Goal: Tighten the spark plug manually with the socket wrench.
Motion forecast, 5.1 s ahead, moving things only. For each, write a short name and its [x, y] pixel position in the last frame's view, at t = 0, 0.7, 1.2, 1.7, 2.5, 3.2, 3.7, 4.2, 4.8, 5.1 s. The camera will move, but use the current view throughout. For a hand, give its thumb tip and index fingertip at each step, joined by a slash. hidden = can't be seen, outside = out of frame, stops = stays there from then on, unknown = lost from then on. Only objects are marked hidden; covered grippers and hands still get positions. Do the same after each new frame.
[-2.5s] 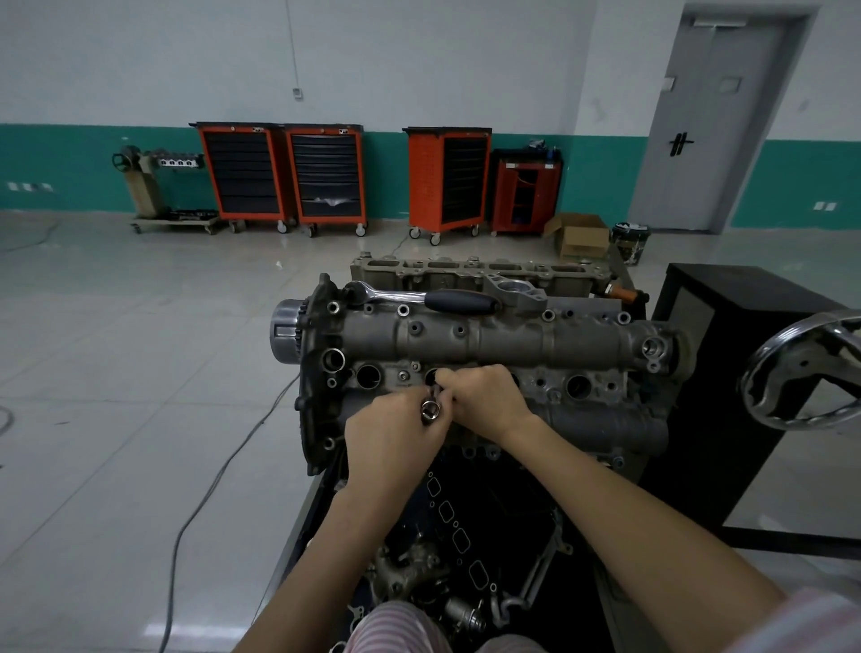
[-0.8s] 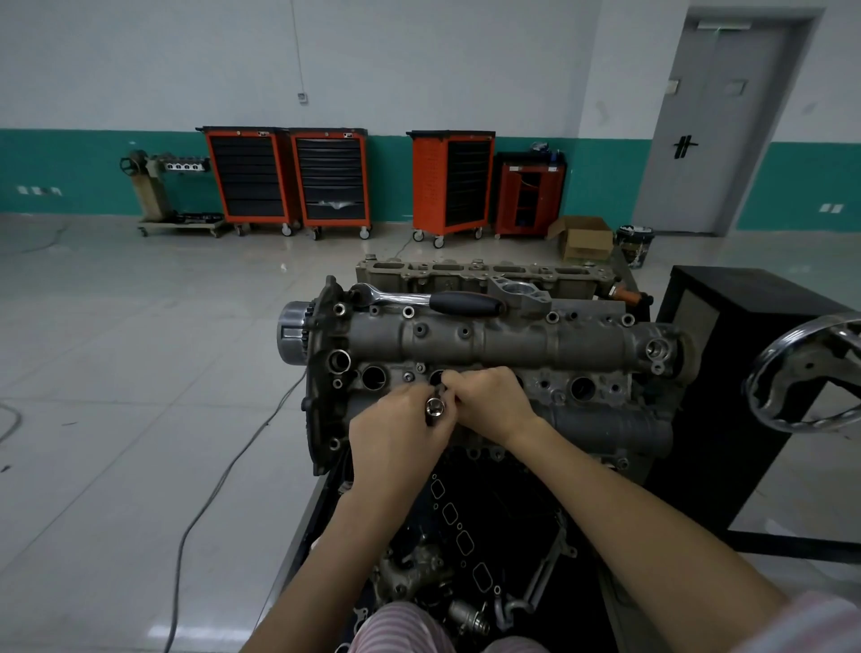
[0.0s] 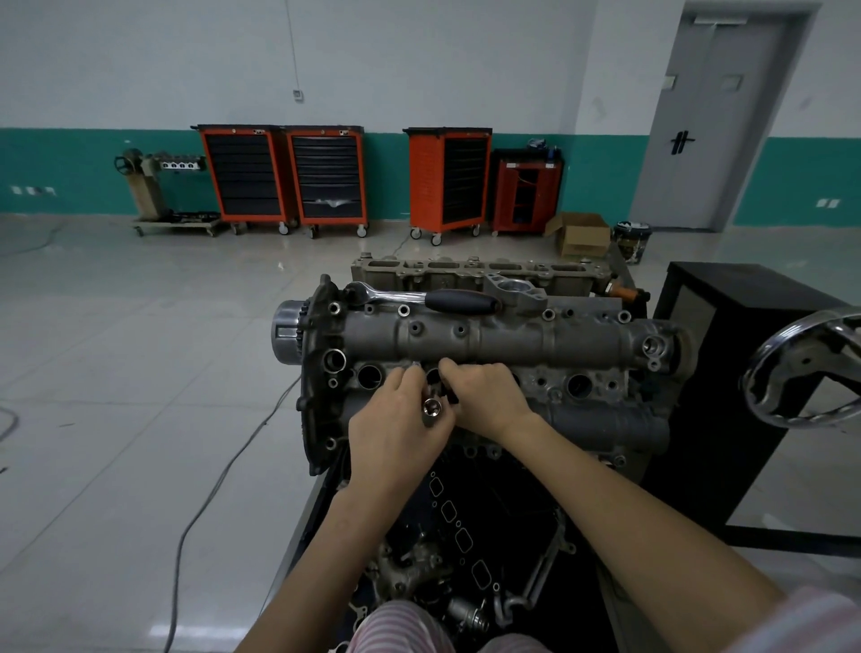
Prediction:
left hand: [447, 397]/[422, 402] [443, 397]/[423, 398] [443, 395]/[417, 422] [446, 401]/[424, 401] [453, 397]/[422, 412] [442, 394]/[422, 421] [449, 396]/[429, 418] [455, 399]/[423, 422] [455, 404]/[426, 434] [445, 399]/[420, 408]
right hand: [439, 393]/[449, 373] [441, 397]/[450, 378] [439, 385]/[454, 387] [438, 390]/[451, 373] [446, 403]/[453, 392] stops

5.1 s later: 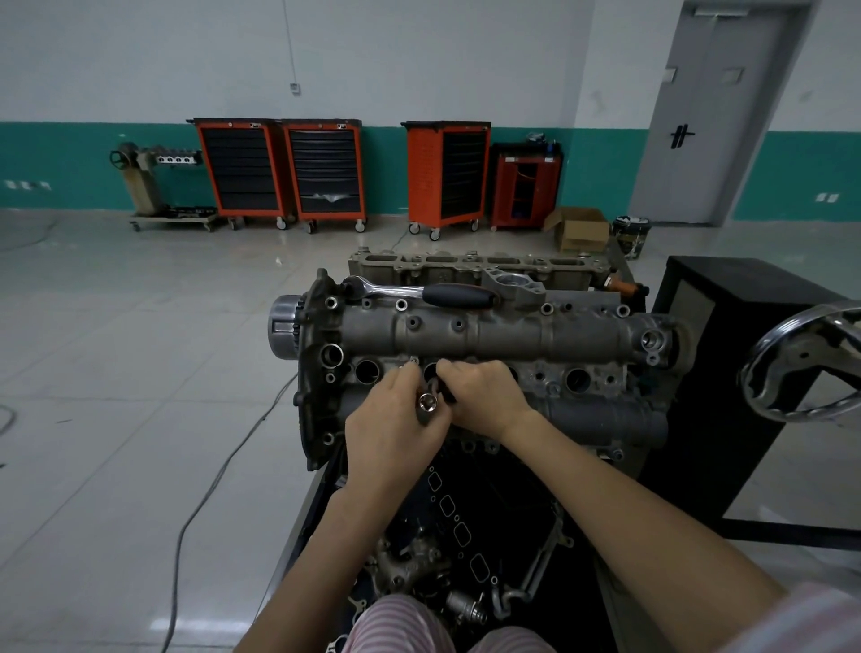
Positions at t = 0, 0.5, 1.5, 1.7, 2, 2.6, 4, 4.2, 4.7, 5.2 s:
left hand: [443, 394]/[418, 403] [442, 395]/[420, 403] [444, 391]/[422, 406] [439, 397]/[422, 399] [456, 434]/[428, 382] [451, 386]/[443, 339] [436, 303]/[435, 271] [387, 297]/[432, 283] [448, 404]/[445, 382] [451, 394]/[444, 378]
right hand: [437, 390]/[449, 383] [436, 393]/[449, 375] [440, 385]/[447, 386] [431, 393]/[425, 367] [429, 399]/[421, 363] [457, 411]/[453, 369] [436, 389]/[432, 346] [429, 412]/[435, 372] [454, 404]/[447, 379] [431, 381]/[452, 381]

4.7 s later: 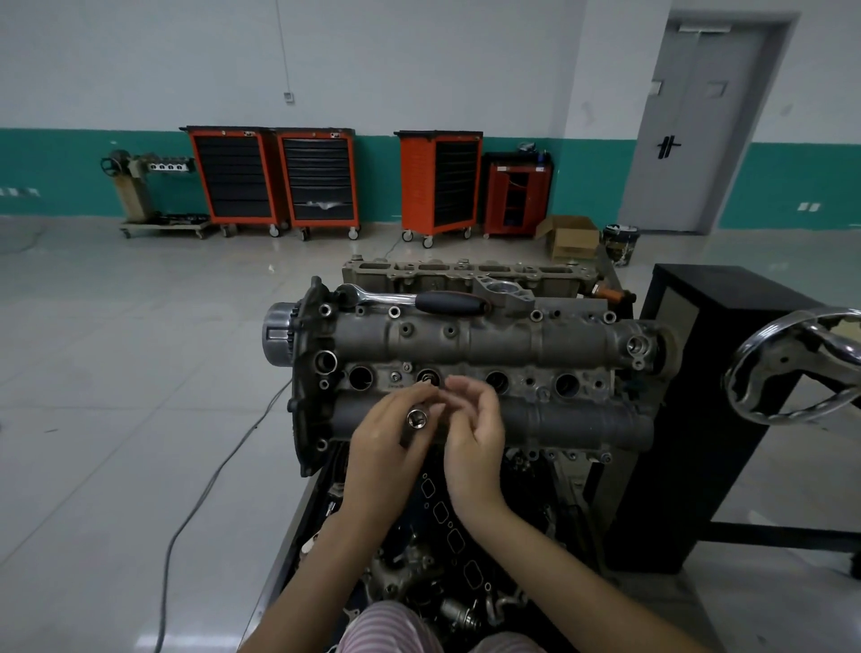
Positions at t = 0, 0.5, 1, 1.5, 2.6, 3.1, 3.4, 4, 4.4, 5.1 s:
left hand: [440, 409]/[437, 387] [443, 399]/[436, 384] [451, 390]/[426, 411] [440, 394]/[416, 408] [436, 395]/[414, 413] [436, 396]/[409, 422] [433, 385]/[414, 415] [435, 388]/[411, 417] [435, 387]/[419, 424] [433, 394]/[419, 412]
right hand: [445, 409]/[439, 385] [423, 387]/[444, 386] [433, 379]/[442, 387] [431, 402]/[439, 385] [431, 400]/[438, 388] [434, 404]/[440, 384] [430, 379]/[441, 390] [433, 385]/[443, 387] [431, 390]/[442, 393] [433, 407]/[445, 386]

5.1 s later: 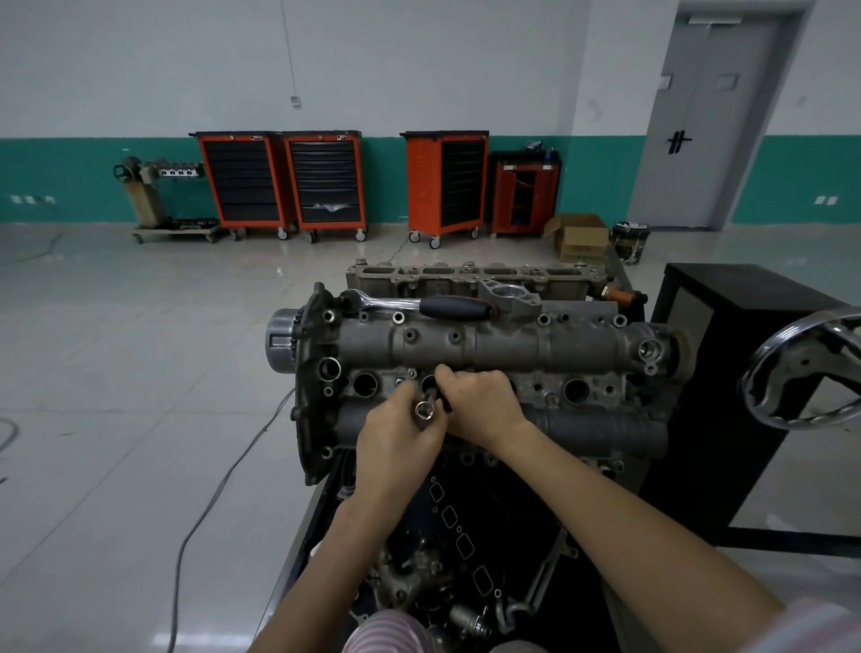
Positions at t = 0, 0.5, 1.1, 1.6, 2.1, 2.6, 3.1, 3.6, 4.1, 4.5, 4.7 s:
right hand: [439, 413]/[450, 392] [440, 394]/[449, 389] [440, 406]/[448, 391] [438, 399]/[445, 396] [440, 412]/[447, 397] [439, 406]/[447, 392] [439, 405]/[449, 390] [433, 396]/[446, 378] [438, 402]/[449, 387] [434, 391]/[449, 397] [439, 396]/[450, 381]

